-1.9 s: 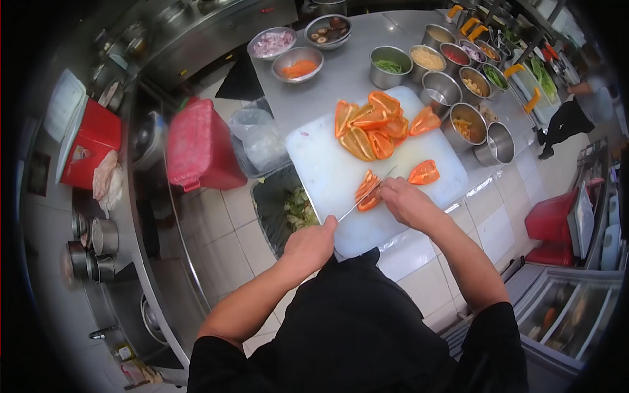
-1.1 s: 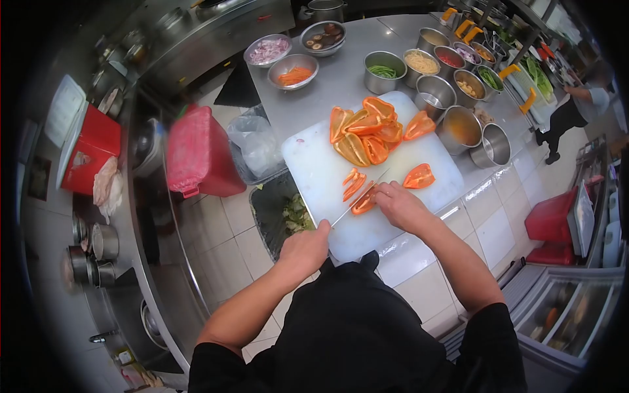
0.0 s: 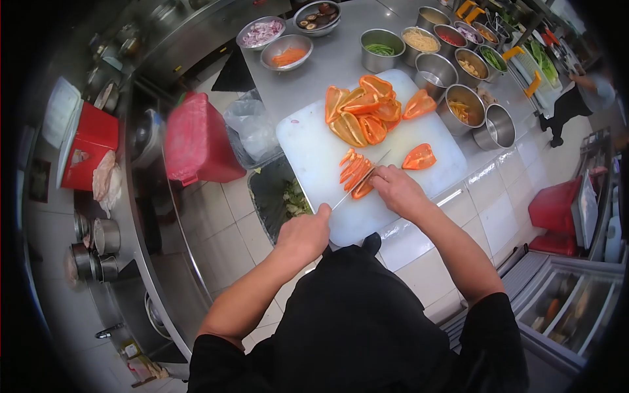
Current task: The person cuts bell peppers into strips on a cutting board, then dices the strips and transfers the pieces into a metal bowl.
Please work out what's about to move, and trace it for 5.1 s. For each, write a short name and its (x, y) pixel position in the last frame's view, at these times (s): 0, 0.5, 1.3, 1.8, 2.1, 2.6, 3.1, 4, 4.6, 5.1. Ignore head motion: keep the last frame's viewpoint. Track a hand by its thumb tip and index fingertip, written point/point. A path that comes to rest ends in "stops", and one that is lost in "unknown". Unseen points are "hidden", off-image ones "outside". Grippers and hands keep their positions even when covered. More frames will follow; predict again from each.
chef's knife with yellow handle: (352, 191) (352, 193) (348, 192) (343, 193) (352, 197) (359, 193) (365, 189) (361, 194) (361, 198) (357, 205)
orange bell pepper piece: (360, 181) (358, 179) (356, 172) (353, 166) stops
orange bell pepper piece: (419, 157) (419, 157) (419, 157) (393, 171) (370, 184) (372, 185) (372, 185) (370, 186) (372, 192) (373, 197)
right hand: (381, 190)/(373, 184) (376, 190)/(374, 185) (377, 190)/(374, 186) (408, 184)/(403, 180) (389, 191)/(384, 187) (390, 192)/(387, 189) (389, 195)/(386, 192) (392, 194)/(385, 193) (390, 194)/(385, 191) (390, 195)/(389, 194)

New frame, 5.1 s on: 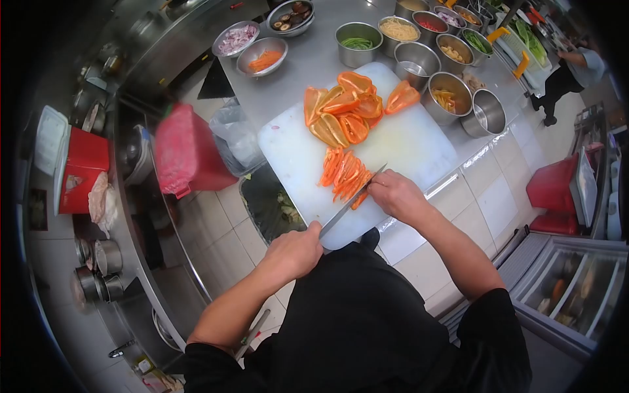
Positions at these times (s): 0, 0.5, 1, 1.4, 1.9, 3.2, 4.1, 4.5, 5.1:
chef's knife with yellow handle: (344, 208) (331, 197) (322, 226) (293, 207) (253, 216) (356, 174) (333, 208) (318, 219) (302, 215)
bunch of orange pepper strips: hidden (344, 173) (339, 171) (342, 174) (345, 173) (447, 96) stops
orange bell pepper piece: (340, 102) (340, 102) (340, 102) (340, 102) (340, 102) (340, 102) (340, 102) (346, 96) (358, 178)
left hand: (318, 242)/(313, 230) (306, 234)/(304, 218) (311, 251)/(308, 225) (270, 246)/(264, 220) (241, 239)/(239, 227) (331, 202)/(332, 213) (313, 242)/(307, 250) (299, 255)/(296, 260) (283, 250)/(280, 251)
right hand: (377, 194)/(376, 193) (372, 204)/(370, 190) (348, 211)/(348, 178) (332, 224)/(338, 187) (340, 195)/(367, 163) (453, 71)/(453, 71) (408, 90)/(410, 77) (361, 104)/(358, 99) (351, 140)/(358, 131)

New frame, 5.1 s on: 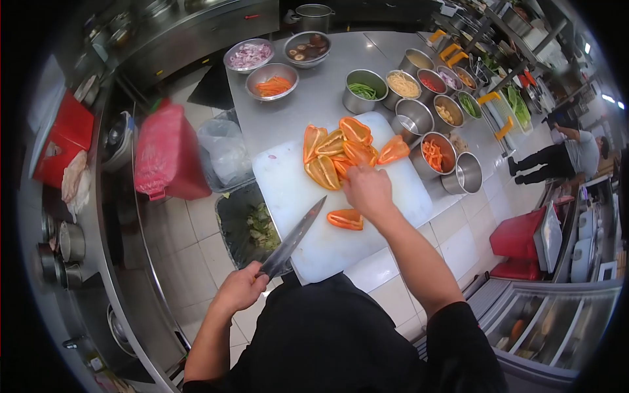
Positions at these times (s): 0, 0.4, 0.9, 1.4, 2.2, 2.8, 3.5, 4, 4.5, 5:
chef's knife with yellow handle: (287, 246) (287, 246) (298, 238) (318, 229) (325, 235) (328, 231) (331, 231) (334, 232) (336, 236) (336, 239)
orange bell pepper piece: (346, 171) (349, 221) (345, 211) (335, 225) (336, 227) (340, 229) (341, 230) (342, 234) stops
left hand: (266, 277)/(261, 278) (265, 277)/(260, 275) (269, 270)/(266, 265) (287, 263)/(287, 258) (293, 271)/(290, 263) (297, 265)/(293, 257) (302, 264)/(298, 258) (305, 262)/(299, 256) (305, 272)/(300, 265) (306, 270)/(300, 266)
right hand: (344, 184)/(352, 176) (347, 239)/(348, 224) (358, 225)/(352, 213) (356, 226)/(344, 222) (357, 231)/(348, 227) (360, 234)/(352, 230) (360, 234)/(351, 228) (364, 239)/(355, 233) stops

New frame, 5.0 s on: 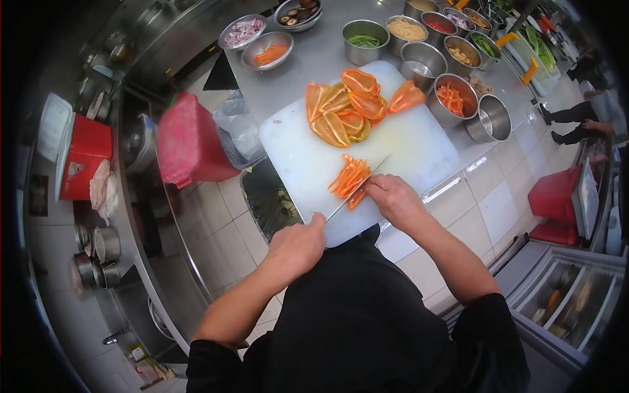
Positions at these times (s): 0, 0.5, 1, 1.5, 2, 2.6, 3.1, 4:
chef's knife with yellow handle: (348, 198) (350, 200) (325, 195) (311, 225) (296, 227) (417, 178) (356, 189) (327, 213)
bunch of orange pepper strips: hidden hidden (353, 183) (346, 179) (341, 187) (440, 101) (444, 98) (451, 99)
left hand: (317, 235)/(311, 231) (321, 234)/(317, 228) (296, 230)/(290, 216) (286, 255)/(280, 234) (285, 250)/(286, 261) (415, 185)/(405, 198) (340, 222)/(336, 224) (303, 249)/(298, 253)
right hand: (378, 197)/(371, 191) (375, 196)/(374, 193) (365, 211)/(365, 192) (357, 215)/(354, 166) (341, 200)/(337, 174) (439, 111)/(451, 102) (447, 104)/(445, 94) (385, 120)/(376, 107)

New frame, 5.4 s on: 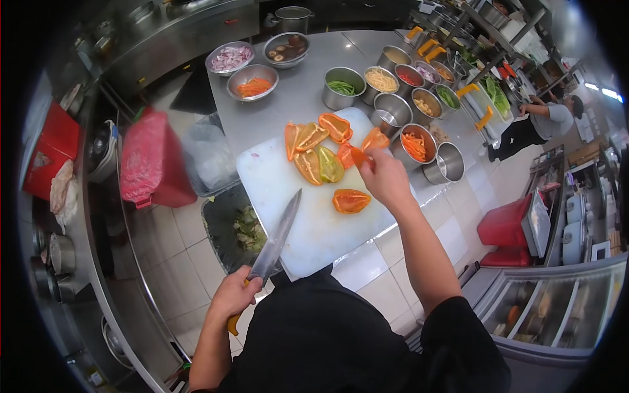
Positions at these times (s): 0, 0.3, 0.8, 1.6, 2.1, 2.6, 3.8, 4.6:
chef's knife with yellow handle: (271, 250) (271, 247) (272, 250) (283, 243) (283, 244) (282, 242) (310, 228) (314, 230)
orange bell pepper piece: (351, 200) (351, 200) (342, 208) (334, 212) (333, 203) (331, 214) stops
orange bell pepper piece: (359, 157) (375, 182) (380, 191) (337, 214) (334, 203) (333, 214) (326, 217) (328, 223)
left hand: (260, 281)/(255, 281) (258, 279)/(253, 279) (260, 280)/(255, 280) (263, 277)/(259, 273) (264, 279)/(258, 277) (261, 278)/(257, 273) (281, 271)/(277, 263) (284, 264)/(283, 259)
right hand: (366, 164)/(367, 155) (383, 189)/(384, 179) (355, 200)/(355, 185) (341, 219)/(343, 212) (326, 214)/(340, 216) (346, 225)/(336, 212) (345, 222)/(332, 217) (346, 225)/(337, 221)

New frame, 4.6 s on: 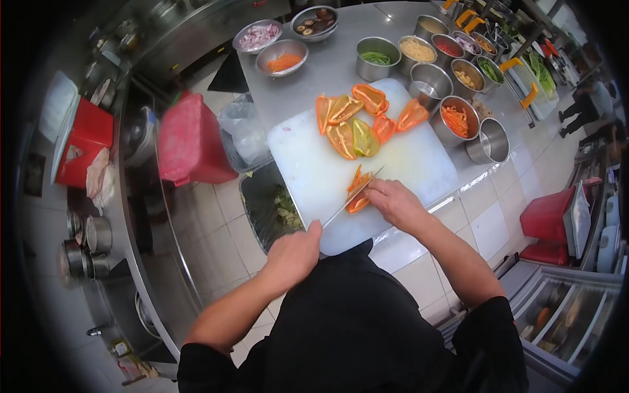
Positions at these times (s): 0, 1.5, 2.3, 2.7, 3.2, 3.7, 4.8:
chef's knife with yellow handle: (344, 206) (350, 204) (353, 206) (352, 211) (363, 206) (356, 218) (347, 238)
left hand: (310, 241)/(310, 236) (321, 239)/(316, 232) (318, 241)/(312, 235) (314, 246)/(312, 240) (327, 236)/(325, 229) (322, 246)/(317, 240) (325, 260)/(322, 249)
right hand: (379, 202)/(370, 198) (381, 205)/(374, 199) (385, 209)/(378, 205) (387, 212)/(376, 205) (386, 213)/(379, 206) (386, 214)/(381, 209) (373, 202)/(373, 182)

